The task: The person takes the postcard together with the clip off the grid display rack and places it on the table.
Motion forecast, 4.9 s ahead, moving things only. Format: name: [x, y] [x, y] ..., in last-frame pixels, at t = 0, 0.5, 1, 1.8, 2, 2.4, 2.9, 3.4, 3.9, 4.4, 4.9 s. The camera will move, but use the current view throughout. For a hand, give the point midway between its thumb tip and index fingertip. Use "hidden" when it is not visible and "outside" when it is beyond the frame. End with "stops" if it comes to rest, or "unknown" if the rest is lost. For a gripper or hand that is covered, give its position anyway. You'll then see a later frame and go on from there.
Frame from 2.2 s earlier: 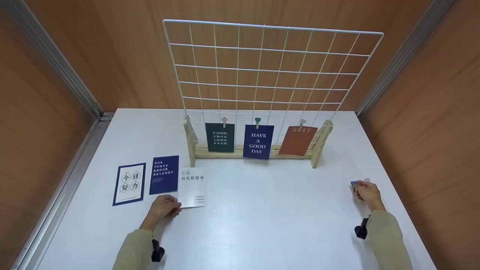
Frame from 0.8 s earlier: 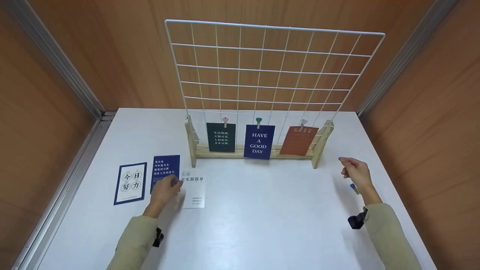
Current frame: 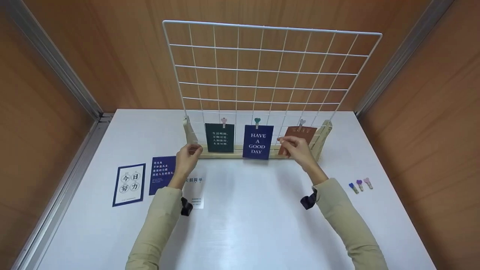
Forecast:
dark green postcard: [220, 138] [220, 138] [220, 138] [219, 142] [219, 142] [220, 141] [219, 141] [220, 142] [222, 142] [221, 156] [225, 179]
pink heart clip: [223, 121] [223, 121] [223, 121] [223, 121] [223, 121] [224, 122] [224, 122] [225, 122] [228, 126] [255, 138] [291, 153]
left hand: [197, 148] [201, 142] [203, 140] [204, 141] [205, 143] [205, 143] [205, 142] [205, 143] [207, 145] [207, 158] [210, 179]
right hand: [276, 141] [253, 136] [235, 127] [226, 119] [223, 119] [220, 117] [219, 118] [221, 118] [224, 122] [251, 136] [288, 151]

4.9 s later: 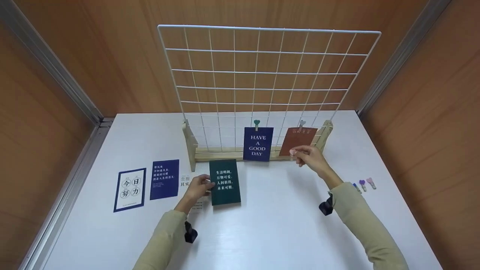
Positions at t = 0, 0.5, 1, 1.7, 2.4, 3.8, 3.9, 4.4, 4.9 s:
dark green postcard: [225, 181] [225, 192] [224, 193] [228, 195] stops
pink heart clip: [292, 154] [324, 176] [343, 189] [347, 190] hidden [348, 191] stops
left hand: [210, 182] [209, 190] [205, 190] [206, 181] [225, 159] [242, 137] stops
right hand: [288, 152] [321, 173] [340, 185] [346, 187] [312, 147] [254, 121] stops

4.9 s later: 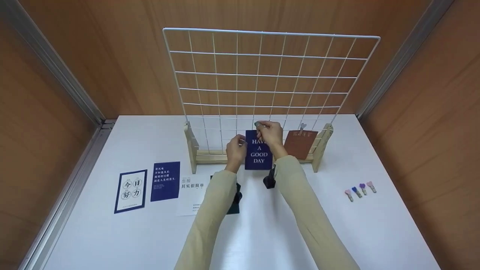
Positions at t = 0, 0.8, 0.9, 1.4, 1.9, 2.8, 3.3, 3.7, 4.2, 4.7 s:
blue HAVE A GOOD DAY postcard: [259, 150] [258, 161] [258, 165] [257, 179] [256, 187] stops
green heart clip: [258, 126] [263, 130] [265, 133] [286, 149] [306, 167] [336, 192] [340, 194] [340, 193] [340, 193] hidden
left hand: [242, 141] [242, 152] [241, 155] [239, 169] [238, 178] [235, 180] [237, 177] [242, 168] [258, 158] unknown
right hand: [253, 123] [259, 127] [262, 130] [283, 147] [302, 164] [334, 188] [338, 190] [338, 174] [324, 143] unknown

